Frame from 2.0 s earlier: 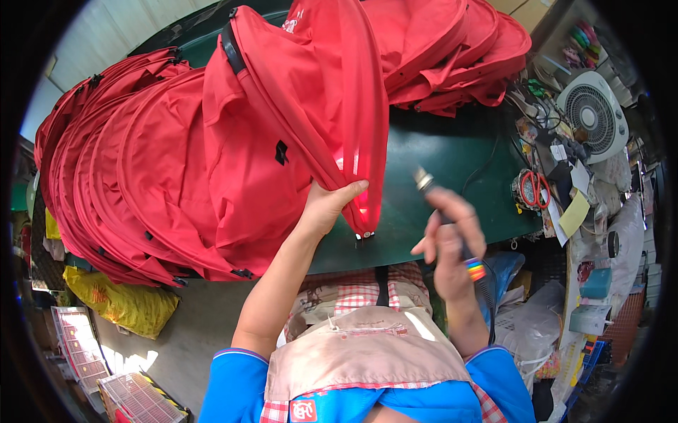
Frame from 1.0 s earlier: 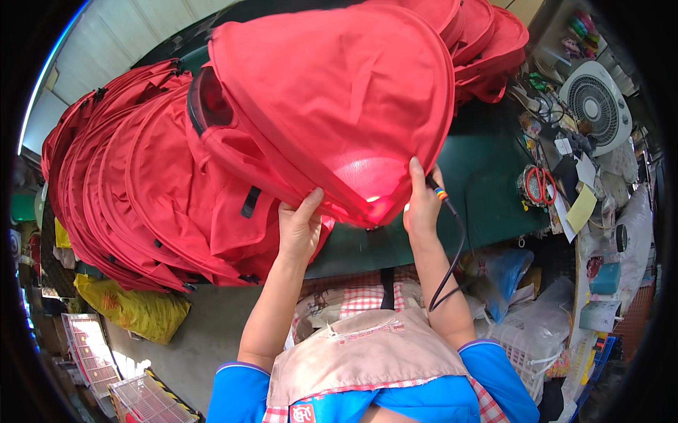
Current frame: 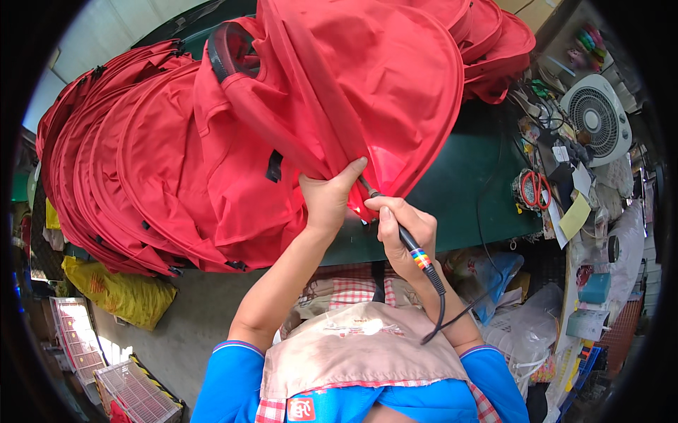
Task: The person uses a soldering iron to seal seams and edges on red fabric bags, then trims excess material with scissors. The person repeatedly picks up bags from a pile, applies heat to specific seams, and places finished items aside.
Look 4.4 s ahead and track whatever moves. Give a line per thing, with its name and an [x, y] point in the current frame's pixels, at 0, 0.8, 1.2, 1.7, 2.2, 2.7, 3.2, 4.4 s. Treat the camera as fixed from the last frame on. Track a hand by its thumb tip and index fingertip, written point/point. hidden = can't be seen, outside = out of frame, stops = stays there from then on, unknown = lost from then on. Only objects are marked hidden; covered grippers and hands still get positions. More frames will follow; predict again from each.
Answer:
black soldering iron: [403, 235] outside [462, 20] [421, 98] [401, 244] [430, 147] [421, 207] [504, 189]
red fabric canopy bag: [334, 100] [265, 148] [275, 71] [311, 90] [328, 92] [327, 94] [334, 85] [352, 65]
left hand: [361, 160]/[340, 142] [142, 257]/[131, 240] [309, 155]/[316, 140] [356, 178]/[344, 152] [352, 172]/[347, 155] [360, 180]/[356, 164] [330, 152]/[326, 147] [378, 127]/[372, 99]
right hand: [386, 207]/[372, 200] outside outside [403, 84]/[409, 61] [387, 221]/[375, 209] [388, 155]/[394, 152] [415, 215]/[407, 190] [517, 187]/[496, 181]

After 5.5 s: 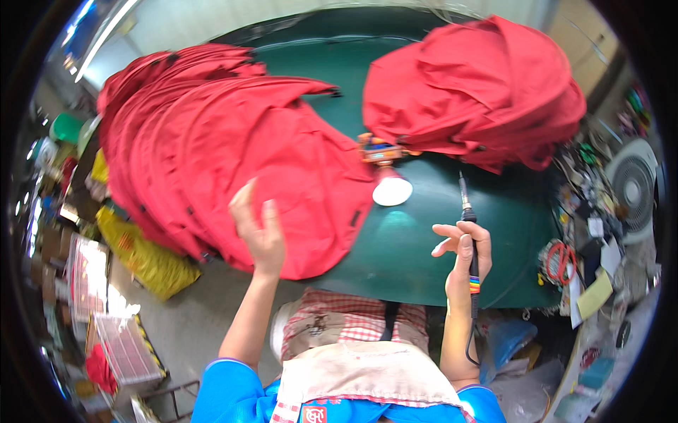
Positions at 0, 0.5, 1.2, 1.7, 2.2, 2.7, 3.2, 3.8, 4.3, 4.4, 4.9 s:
black soldering iron: [469, 233] [401, 250] [497, 230] [462, 170] [493, 206] [422, 281] [449, 217] [443, 238] [427, 219] [422, 215] [413, 274]
red fabric canopy bag: [275, 174] [259, 173] [330, 170] [345, 147] [344, 147] [355, 148] [359, 149] [366, 154] [364, 155] [359, 155] [368, 157]
left hand: [273, 203]/[257, 183] [268, 218]/[227, 202] [291, 220]/[276, 194] [333, 187]/[345, 174] [393, 216]/[391, 192] [397, 212]/[394, 195] [391, 220]/[389, 201] [361, 209]/[348, 178] [331, 189]/[335, 175] [322, 184]/[330, 172] [376, 194]/[368, 174]
right hand: [470, 236]/[462, 226] [388, 250]/[383, 237] [457, 196]/[488, 215] [428, 153]/[449, 163] [464, 205]/[482, 186] [415, 261]/[408, 248] [432, 207]/[442, 203] [435, 224]/[446, 225] [386, 218]/[412, 210] [380, 218]/[408, 207] [405, 281]/[407, 247]

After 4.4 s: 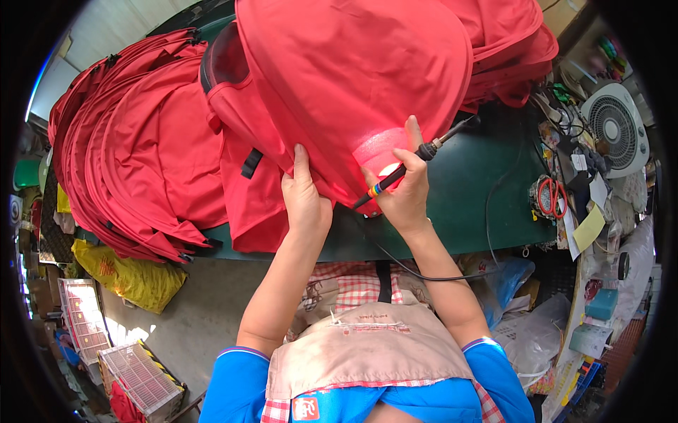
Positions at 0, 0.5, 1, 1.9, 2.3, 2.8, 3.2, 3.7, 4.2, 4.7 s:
black soldering iron: [413, 162] [421, 226] [417, 210] hidden [402, 41] [427, 227] [415, 213] [427, 125] [420, 244] [462, 189]
red fabric canopy bag: [334, 106] [338, 107] [329, 106] [213, 53] [294, 75] [324, 81] [333, 73] [325, 80] [371, 71] [361, 74]
left hand: [297, 144]/[303, 131] [359, 145]/[346, 126] [370, 151]/[360, 138] [359, 165]/[338, 130] [345, 155]/[344, 127] [362, 158]/[348, 137] [368, 157]/[365, 146] [349, 169]/[343, 156] [369, 139]/[368, 134] [354, 142]/[349, 134]
right hand: [367, 171]/[398, 154] [415, 234]/[409, 197] [397, 186]/[378, 185] unknown

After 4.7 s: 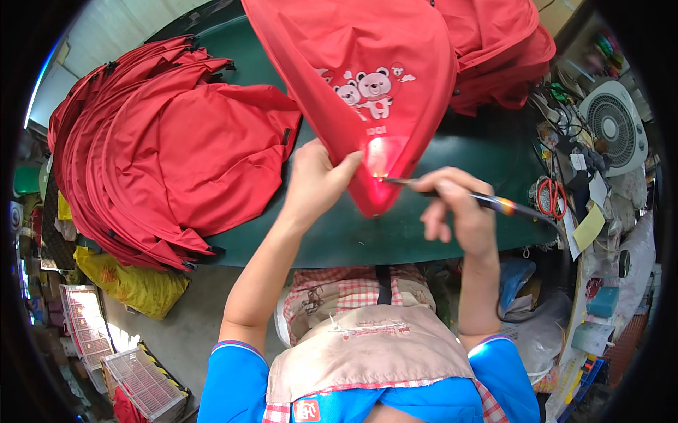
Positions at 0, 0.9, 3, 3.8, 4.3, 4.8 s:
black soldering iron: [461, 195] [530, 209] [421, 116] [408, 256] [465, 196] [394, 205]
red fabric canopy bag: [360, 85] [423, 12] [493, 65] stops
red fabric canopy bag: [207, 159] [207, 159] [306, 103] [303, 108] [297, 114] [315, 111]
left hand: [354, 150]/[349, 142] [473, 50]/[467, 56] [304, 167]/[310, 150] [353, 178]/[349, 160] [353, 179]/[348, 164] [322, 192]/[305, 166]
right hand: [447, 181]/[420, 187] [542, 209]/[524, 197] [393, 97]/[413, 109] [391, 239]/[383, 228] [437, 179]/[420, 186] [363, 190]/[395, 169]

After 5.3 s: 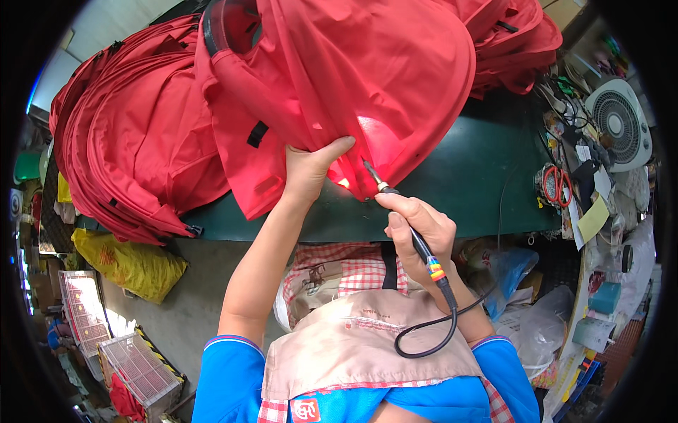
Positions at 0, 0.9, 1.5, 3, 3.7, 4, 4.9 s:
black soldering iron: [411, 233] outside [419, 27] [428, 102] [378, 214] [472, 171] [550, 209]
red fabric canopy bag: [334, 90] [307, 111] [317, 70] [315, 73] [360, 59] [351, 68] [442, 12]
left hand: [351, 140]/[333, 112] [238, 238]/[235, 201] [264, 126]/[300, 105] [313, 144]/[312, 134] [343, 123]/[337, 118] [326, 128]/[319, 117] [503, 49]/[498, 47]
right hand: [389, 213]/[383, 198] outside [384, 28]/[397, 10] [387, 101]/[404, 92] [359, 191]/[348, 176] [462, 151]/[434, 150] [567, 211]/[549, 197]

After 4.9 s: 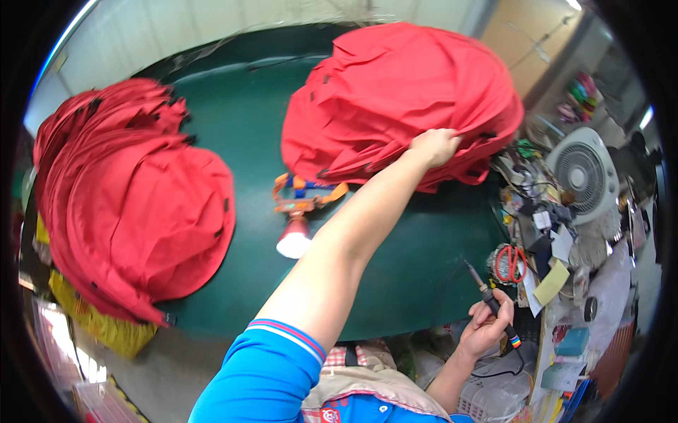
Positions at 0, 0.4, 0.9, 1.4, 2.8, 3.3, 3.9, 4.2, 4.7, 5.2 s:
black soldering iron: [493, 305] [452, 278] [273, 268] [386, 266] [343, 296] [379, 284] [379, 340] [348, 341] [429, 231] [378, 32]
red fabric canopy bag: [403, 100] [445, 150] stops
red fabric canopy bag: [164, 222] [164, 222] [184, 222] [229, 206] [248, 196] [279, 200] [292, 197] [298, 196] [292, 195] [226, 221]
left hand: [460, 141]/[456, 136] [142, 224]/[112, 217] [206, 267]/[165, 257] [230, 290]/[210, 270] [295, 270]/[288, 250] [274, 295]/[265, 275] [302, 267]/[285, 236] [310, 265]/[295, 238] [305, 284]/[290, 248] [147, 304]/[128, 277]
right hand: [510, 305]/[493, 293] [469, 275]/[448, 265] [244, 274]/[255, 256] [314, 249]/[358, 257] [326, 285]/[318, 288] [349, 262]/[361, 244] [377, 339]/[371, 311] [333, 327]/[323, 317] [388, 211]/[375, 202] [308, 55]/[313, 34]

